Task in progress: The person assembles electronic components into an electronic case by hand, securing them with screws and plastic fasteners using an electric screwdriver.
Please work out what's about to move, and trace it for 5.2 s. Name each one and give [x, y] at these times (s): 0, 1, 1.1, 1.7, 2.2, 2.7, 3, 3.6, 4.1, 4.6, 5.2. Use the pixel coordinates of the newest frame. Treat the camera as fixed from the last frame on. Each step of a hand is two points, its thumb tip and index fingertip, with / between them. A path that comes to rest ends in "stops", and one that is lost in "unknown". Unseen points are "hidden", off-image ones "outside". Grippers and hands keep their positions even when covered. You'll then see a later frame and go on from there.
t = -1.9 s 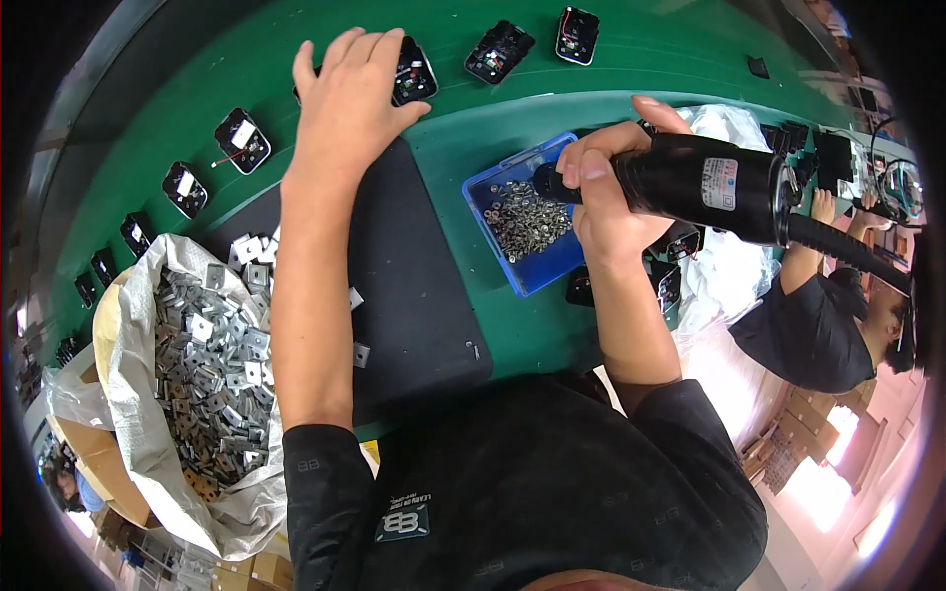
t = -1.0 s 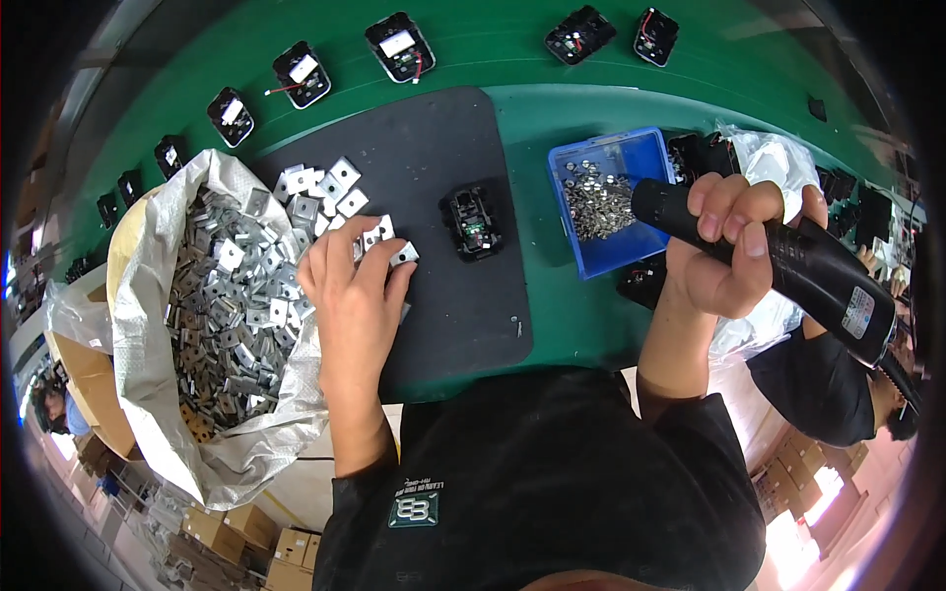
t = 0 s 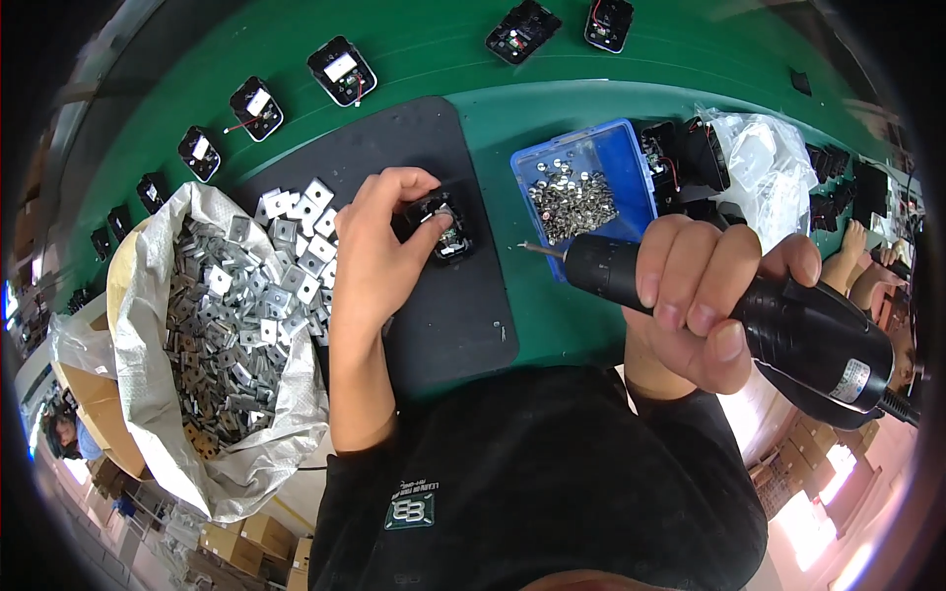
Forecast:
black electric screwdriver: [732, 307] [705, 371] [702, 364] [605, 273] [622, 304] [757, 185] [723, 165] [742, 258] [746, 320] [738, 315] [720, 314]
black electronic case: [440, 225] [435, 229] [435, 229] [454, 244] [465, 232] [397, 73] [323, 92] stops
black electronic case: [523, 31] [523, 31] [523, 31] [523, 31] [523, 31] [523, 31] [471, 29] [420, 227] [420, 227] [420, 227] [426, 238]
square metal plate: [439, 216] [434, 228] [434, 228] [458, 228] [461, 219] [390, 68] [364, 74] [317, 89] stops
square metal plate: hidden hidden hidden hidden hidden hidden hidden hidden [325, 205] [425, 216] [425, 227]
left hand: [439, 222]/[425, 184] [509, 331]/[491, 282] [509, 331]/[487, 276] [467, 276]/[448, 197] [470, 268]/[452, 194] [397, 98]/[367, 33] [473, 71]/[452, 22] [471, 259]/[386, 191] [331, 209]/[319, 188] [425, 229]/[412, 219] [429, 234]/[414, 195]
right hand: [718, 352]/[828, 248] [715, 472]/[841, 406] [711, 471]/[836, 408] [512, 288]/[584, 209] [485, 283]/[537, 244] [677, 137]/[746, 92] [629, 129]/[695, 79] [729, 255]/[813, 169] [747, 363]/[858, 259] [731, 354]/[844, 243] [699, 350]/[832, 244]

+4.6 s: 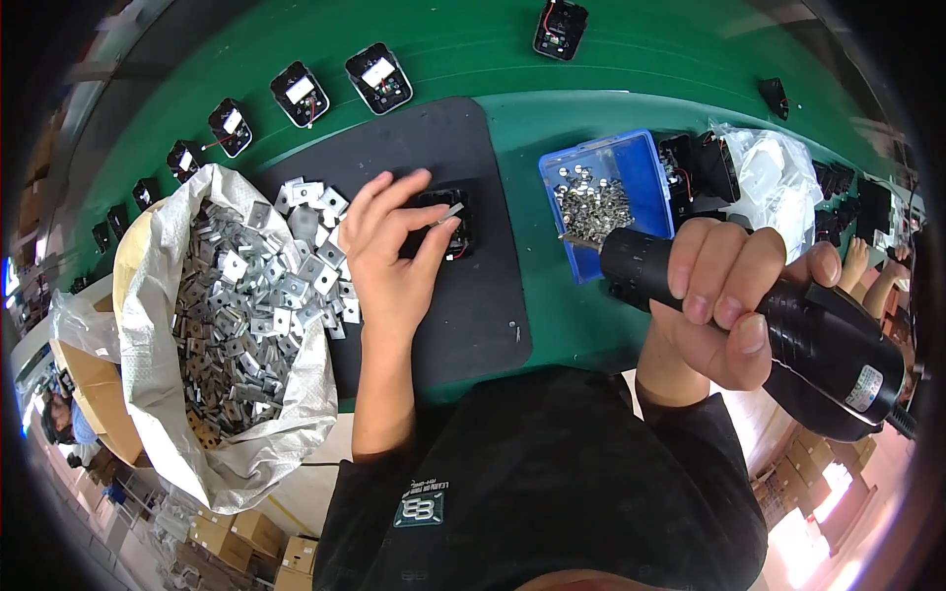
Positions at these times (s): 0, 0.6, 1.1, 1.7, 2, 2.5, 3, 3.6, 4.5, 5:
black electric screwdriver: [754, 310] [739, 308] [742, 322] [725, 320] [670, 280] [632, 260] [628, 270] [611, 265] [773, 286] [739, 155]
black electronic case: [443, 225] [450, 234] [446, 214] [456, 234] [461, 243] [460, 241] [463, 233] [450, 235] [439, 190] [395, 128]
square metal plate: [449, 213] [448, 224] [455, 222] [462, 220] [466, 219] [470, 220] [471, 212] [461, 196] [444, 171] hidden
left hand: [448, 226]/[436, 215] [451, 232]/[439, 191] [523, 286]/[525, 263] [518, 291]/[503, 237] [473, 275]/[463, 188] [476, 264]/[476, 185] [479, 259]/[474, 181] [477, 257]/[473, 180] [460, 213]/[447, 131] [438, 54]/outside
right hand: [747, 346]/[847, 247] [719, 342]/[837, 246] [759, 405]/[847, 307] [719, 389]/[820, 297] [591, 312]/[682, 216] [530, 255]/[594, 183] [498, 259]/[562, 212] [469, 262]/[500, 206] unknown

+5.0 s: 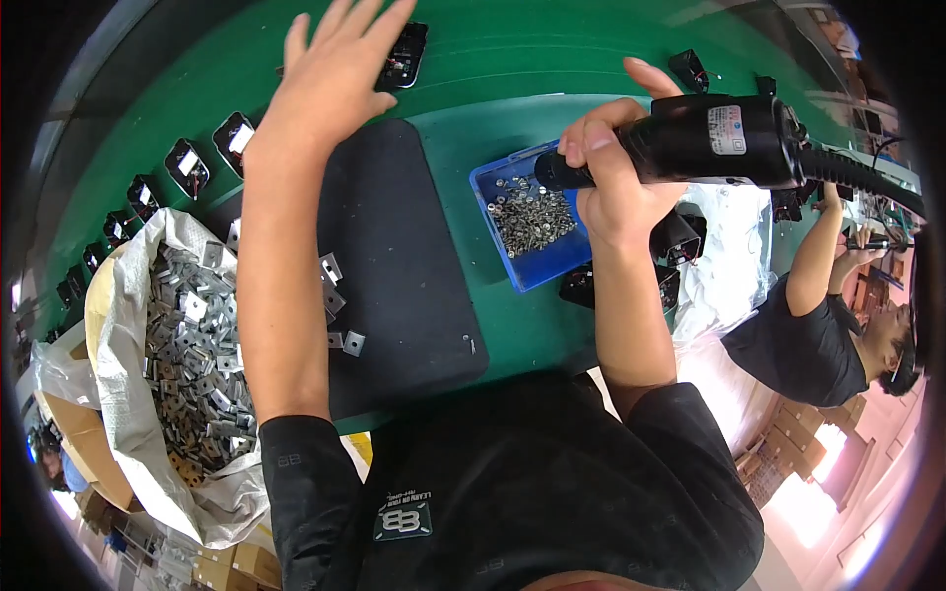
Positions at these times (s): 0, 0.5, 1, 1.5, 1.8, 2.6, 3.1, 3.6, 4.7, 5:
black electric screwdriver: [673, 145] [716, 224] [706, 249] [715, 258] [712, 262] [689, 283] [679, 310] [669, 317] [591, 266] [580, 260]
black electronic case: [283, 171] [206, 145] stops
black electronic case: [402, 56] [403, 231] [397, 241] [397, 241] [397, 241] [404, 232] [401, 233] [401, 233] [410, 240] [408, 240]
square metal plate: hidden hidden [328, 272] [375, 267] [398, 236] [401, 228] [399, 233] [399, 233] [410, 237] [409, 236]
left hand: [367, 79]/outside [415, 269]/[402, 179] [341, 287]/[321, 262] [370, 278]/[354, 268] [395, 249]/[378, 242] [387, 249]/[377, 209] [495, 296]/[476, 257] [467, 298]/[473, 275] [422, 281]/[386, 201] [425, 281]/[386, 203]
right hand: [582, 127]/[624, 60] [686, 205]/[743, 114] [685, 241]/[745, 139] [706, 257]/[764, 148] [695, 270]/[759, 150] [669, 306]/[735, 160] [705, 379]/[790, 266] [689, 383]/[778, 266] [491, 259]/[570, 160] [487, 261]/[560, 157]

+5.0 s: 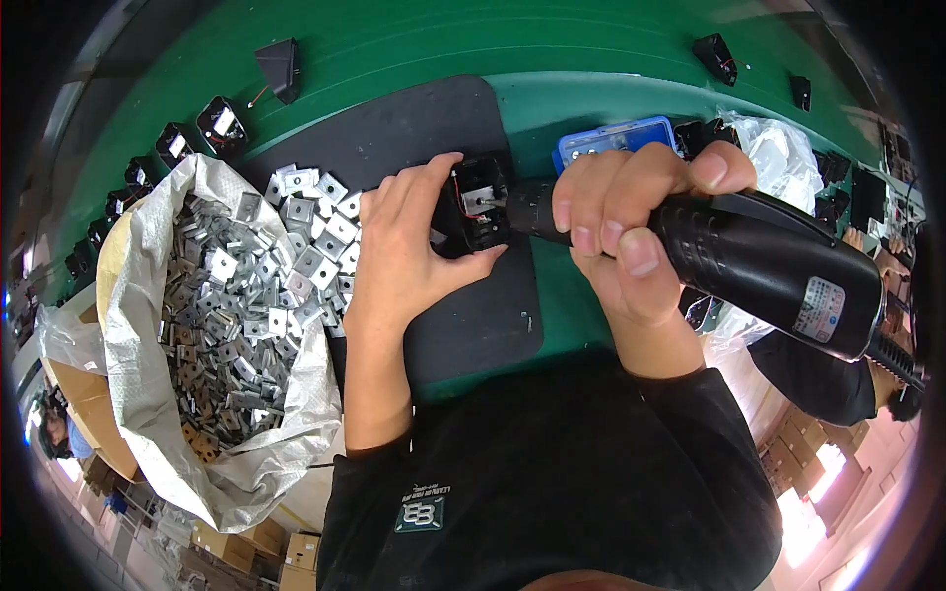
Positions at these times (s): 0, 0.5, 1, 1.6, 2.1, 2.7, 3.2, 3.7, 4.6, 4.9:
black electric screwdriver: [707, 245] [694, 240] [690, 213] [847, 289] [838, 350] [778, 226] [763, 207] [800, 267] [800, 282] [798, 294]
black electronic case: [476, 204] [476, 207] [481, 207] [443, 24] [404, 31] stops
black electronic case: [649, 274] [649, 274] [649, 274] [649, 274] [670, 283] [512, 236] [479, 198] [479, 198] [476, 204] [479, 215]
square metal plate: [477, 199] [479, 203] [473, 200] [443, 19] [404, 25] stops
square metal plate: [430, 243] [430, 243] [430, 243] [430, 243] [430, 243] [430, 243] [430, 243] [421, 242] [471, 187] [475, 202]
left hand: [489, 250]/[457, 161] [490, 253]/[460, 162] [491, 247]/[465, 166] [449, 54]/outside [646, 295]/[675, 262] [533, 253]/[496, 181] [462, 265]/[400, 202] [419, 257]/[405, 250] [467, 203]/[469, 159] [470, 214]/[466, 169]
right hand: [603, 233]/[700, 138] [594, 242]/[678, 160] [532, 224]/[606, 153] [836, 260]/[869, 212] [846, 366]/[892, 314] [706, 170]/[772, 137] [685, 144]/[755, 117] [810, 262]/[873, 209] [804, 313]/[872, 225] [804, 353]/[876, 249]

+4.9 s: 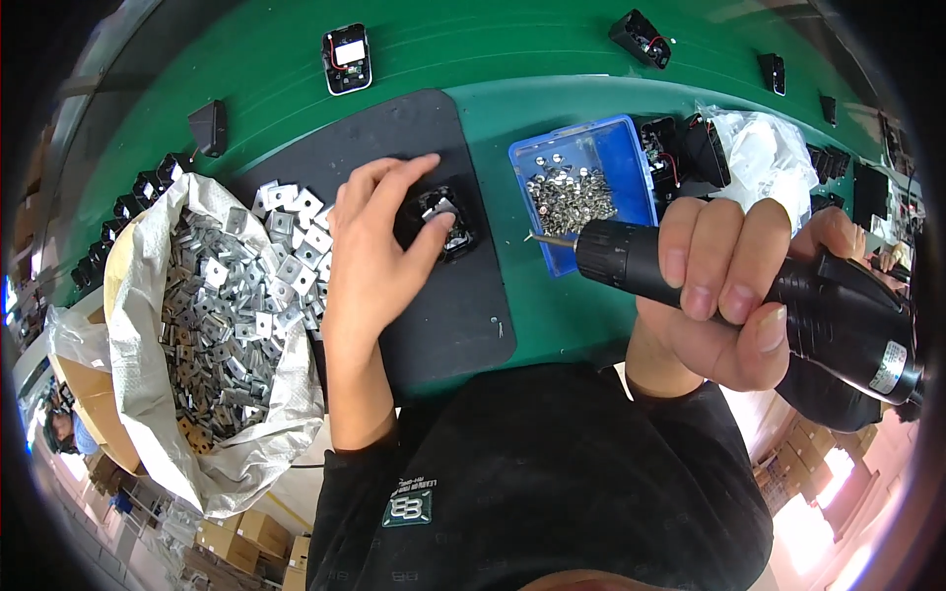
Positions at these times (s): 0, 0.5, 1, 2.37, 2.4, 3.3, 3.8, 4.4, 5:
black electric screwdriver: [751, 293] [741, 342] [729, 352] [619, 275] [622, 275] [831, 380] [774, 243] [740, 173] [768, 214]
black electronic case: [442, 223] [435, 213] [435, 213] [442, 232] [440, 231] [411, 59] stops
black electronic case: hidden hidden hidden hidden hidden [693, 286] [493, 266] [478, 264] [424, 187]
blue bin of screws: [581, 191] [581, 191] [581, 191] [581, 191] [581, 191] [581, 191] [579, 169] [573, 180] [575, 179]
square metal plate: [439, 211] [437, 213] [437, 213] [443, 217] [442, 212] [405, 58] stops
left hand: [435, 223]/[430, 180] [528, 293]/[523, 263] [517, 323]/[499, 270] [462, 259]/[440, 186] [460, 258]/[435, 187] [654, 351]/[690, 317] [487, 287]/[506, 216] [483, 301]/[508, 229] [363, 285]/[341, 252]
right hand: [762, 362]/[852, 233] [771, 444]/[869, 327] [748, 460]/[862, 367] [469, 264]/[502, 208] [461, 263]/[485, 202] [841, 392]/[900, 334] [714, 187]/[776, 146] [679, 125]/[741, 96] [753, 185]/[797, 132]

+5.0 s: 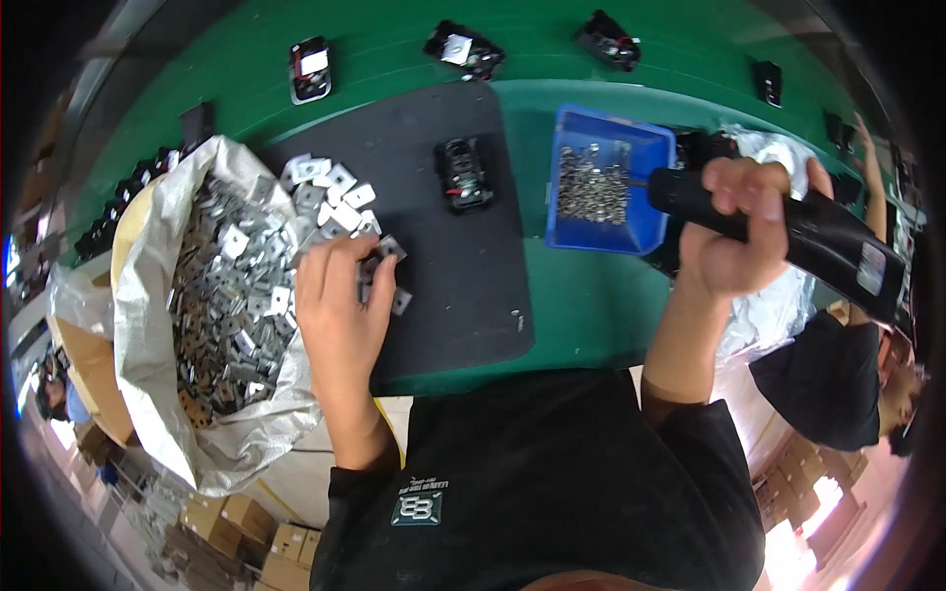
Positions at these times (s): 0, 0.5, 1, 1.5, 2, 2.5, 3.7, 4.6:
black electric screwdriver: [783, 225] [777, 262] [792, 257] [794, 255] [784, 263] [772, 295] [648, 212] [778, 284]
black electronic case: [464, 173] [464, 173] [464, 173] [464, 173] [473, 198] [470, 188] [477, 203] [458, 114]
square metal plate: [387, 251] [387, 259] [395, 264] [440, 183] [466, 190] [468, 189] [480, 191] [447, 103]
left hand: [386, 268]/[369, 232] [387, 277]/[381, 248] [397, 274]/[394, 257] [428, 192]/[419, 178] [453, 195]/[449, 142] [546, 267]/[551, 242] [493, 238]/[469, 160] [470, 147]/[441, 71]
right hand: [772, 197]/[813, 152] [784, 274]/[841, 194] [794, 255]/[844, 174] [774, 250]/[828, 171] [760, 268]/[819, 175] [781, 382]/[859, 258] [550, 204]/[629, 114] [762, 279]/[857, 182]

